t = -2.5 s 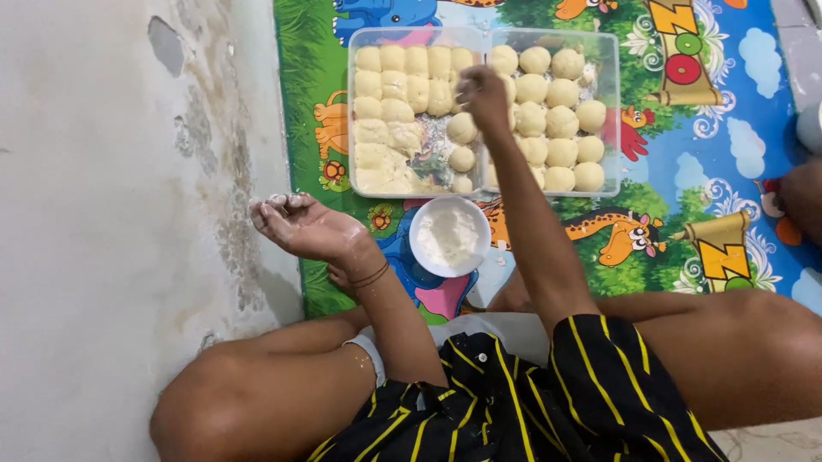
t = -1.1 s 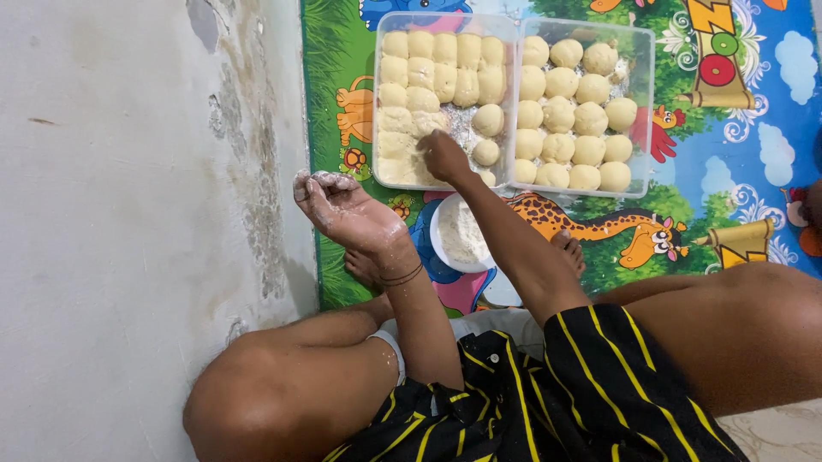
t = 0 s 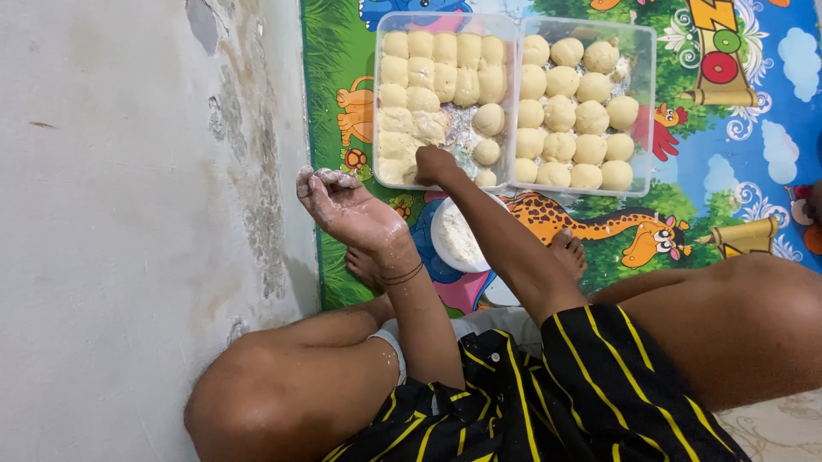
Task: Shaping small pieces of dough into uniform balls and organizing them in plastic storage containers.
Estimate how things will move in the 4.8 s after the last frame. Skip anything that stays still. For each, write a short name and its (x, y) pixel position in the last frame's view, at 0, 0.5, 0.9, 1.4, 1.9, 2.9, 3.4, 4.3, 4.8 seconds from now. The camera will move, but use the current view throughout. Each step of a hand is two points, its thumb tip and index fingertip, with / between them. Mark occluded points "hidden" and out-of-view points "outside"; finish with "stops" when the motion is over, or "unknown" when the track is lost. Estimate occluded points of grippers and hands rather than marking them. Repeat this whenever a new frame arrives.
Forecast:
left hand: (310, 182)/(306, 174) (313, 182)/(305, 172) (307, 184)/(306, 177) (308, 182)/(306, 175) (310, 180)/(306, 169) (311, 180)/(308, 168) (312, 178)/(310, 166) (313, 180)/(311, 167) (319, 173)/(318, 162)
right hand: (416, 181)/(424, 172) (420, 178)/(424, 173) (417, 181)/(423, 175) (416, 181)/(425, 175) (418, 174)/(428, 172) (428, 156)/(428, 154) (426, 146)/(420, 150) (417, 169)/(421, 168) (439, 113)/(436, 118)

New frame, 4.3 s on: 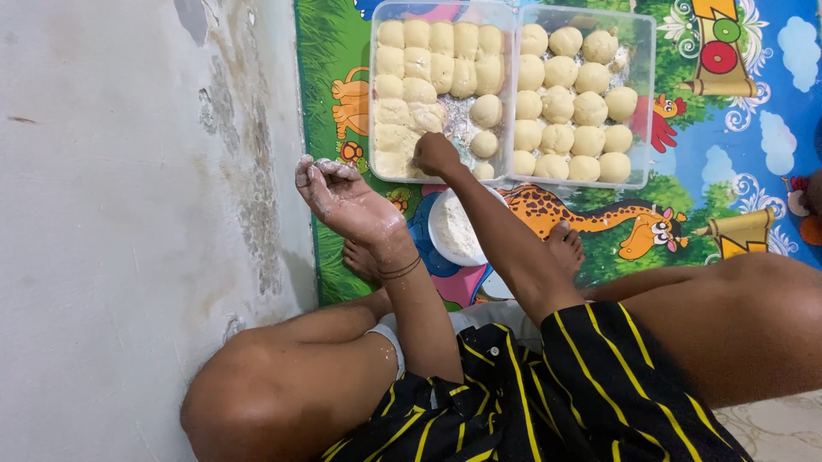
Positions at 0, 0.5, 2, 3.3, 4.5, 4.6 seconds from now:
left hand: (308, 174)/(305, 162) (314, 167)/(313, 156) (427, 121)/(424, 114) (427, 119)/(420, 102) (409, 119)/(416, 111) (406, 120)/(419, 109)
right hand: (414, 162)/(418, 161) (436, 105)/(433, 110) (457, 98)/(452, 90) (444, 101)/(445, 93) (435, 122)/(433, 110) (437, 119)/(436, 108)

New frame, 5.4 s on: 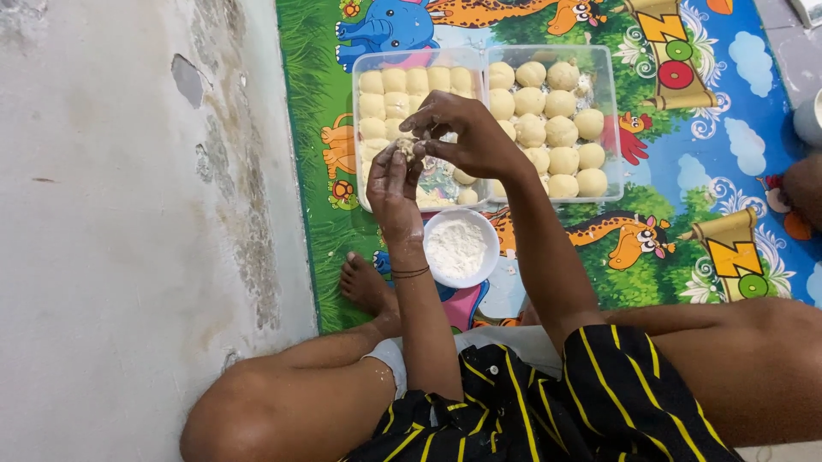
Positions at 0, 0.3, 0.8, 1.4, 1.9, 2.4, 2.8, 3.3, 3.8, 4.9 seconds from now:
small piece of pale dough: (406, 148) (401, 149) (411, 138) (401, 151) (399, 156) (427, 106) (442, 87) (444, 85) hidden hidden
left hand: (397, 156)/(397, 145) (401, 157)/(395, 149) (408, 154)/(401, 143) (399, 158)/(394, 154) (392, 161)/(388, 158) (371, 161)/(366, 146) (372, 160)/(371, 148) stops
right hand: (416, 145)/(410, 127) (414, 150)/(407, 140) (413, 145)/(413, 133) (421, 151)/(411, 146) (400, 155)/(404, 150) (434, 106)/(440, 104) (450, 83)/(436, 76) (442, 85)/(431, 83) (475, 67)/(472, 102) (485, 62)/(457, 68)

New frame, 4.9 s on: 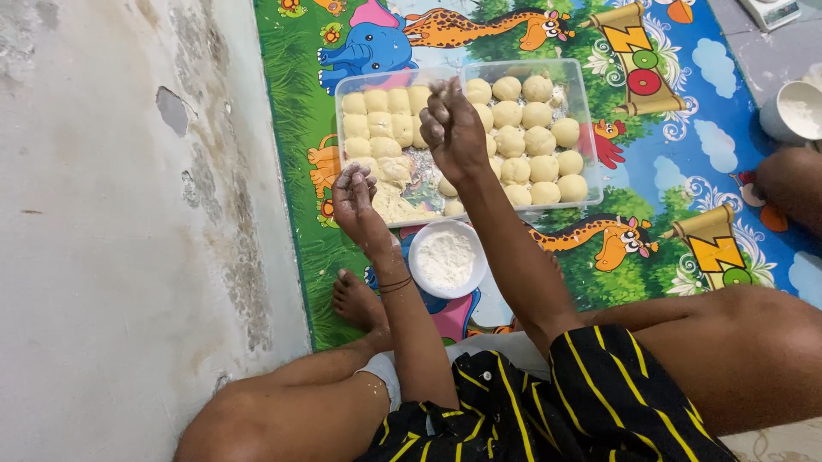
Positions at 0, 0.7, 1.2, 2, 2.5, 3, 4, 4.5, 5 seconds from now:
small piece of pale dough: hidden (438, 101) (431, 100) (421, 98) (415, 104) (412, 107) (414, 101) (423, 88) (480, 66)
right hand: (457, 80)/(432, 86) (447, 88)/(418, 79) (457, 80)/(444, 107) (434, 93)/(421, 82) (421, 96)/(398, 95) (417, 106)/(401, 104) (418, 102)/(411, 104) (433, 88)/(424, 76) (494, 63)/(476, 47)

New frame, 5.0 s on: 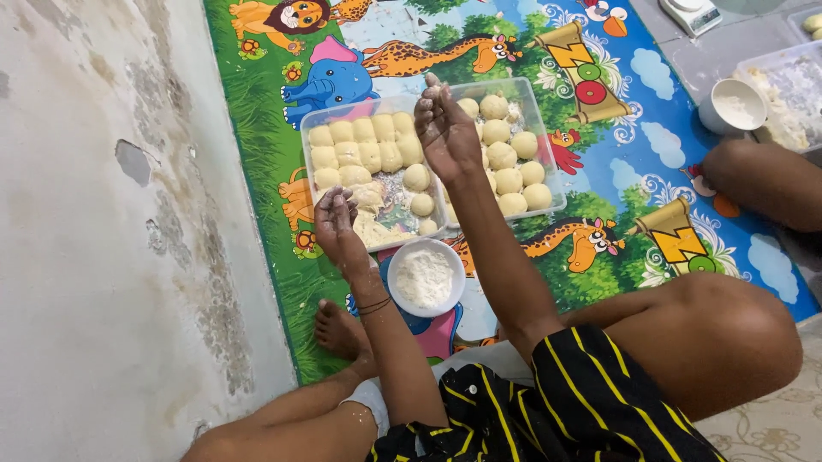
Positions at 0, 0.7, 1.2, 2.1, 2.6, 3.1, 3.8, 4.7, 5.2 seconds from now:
small piece of pale dough: (433, 92) (424, 87) (419, 92) (406, 100) (409, 90) (417, 95) (396, 112) (457, 108) (467, 103)
right hand: (445, 89)/(428, 75) (437, 89)/(416, 73) (426, 94)/(413, 85) (411, 101)/(395, 95) (424, 94)/(397, 82) (435, 101)/(401, 95) (412, 102)/(383, 108) (463, 109)/(453, 94) (479, 98)/(458, 91)

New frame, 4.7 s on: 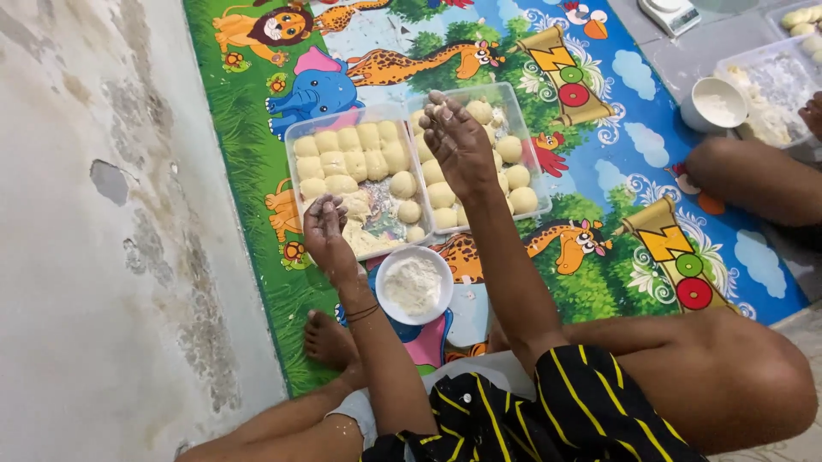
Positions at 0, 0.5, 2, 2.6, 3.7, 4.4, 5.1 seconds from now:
small piece of pale dough: (438, 110) (447, 105) (507, 153) hidden hidden hidden hidden
left hand: (326, 206)/(326, 197) (329, 207)/(327, 198) (314, 208)/(313, 203) (289, 231)/(284, 224) (224, 303)/(222, 296) (232, 296)/(231, 286) (240, 292)/(238, 280)
right hand: (443, 111)/(434, 96) (459, 100)/(438, 94) (500, 146)/(513, 135) (554, 100)/(567, 84) (357, 241)/(349, 225) (382, 215)/(375, 210) (372, 226)/(366, 217)

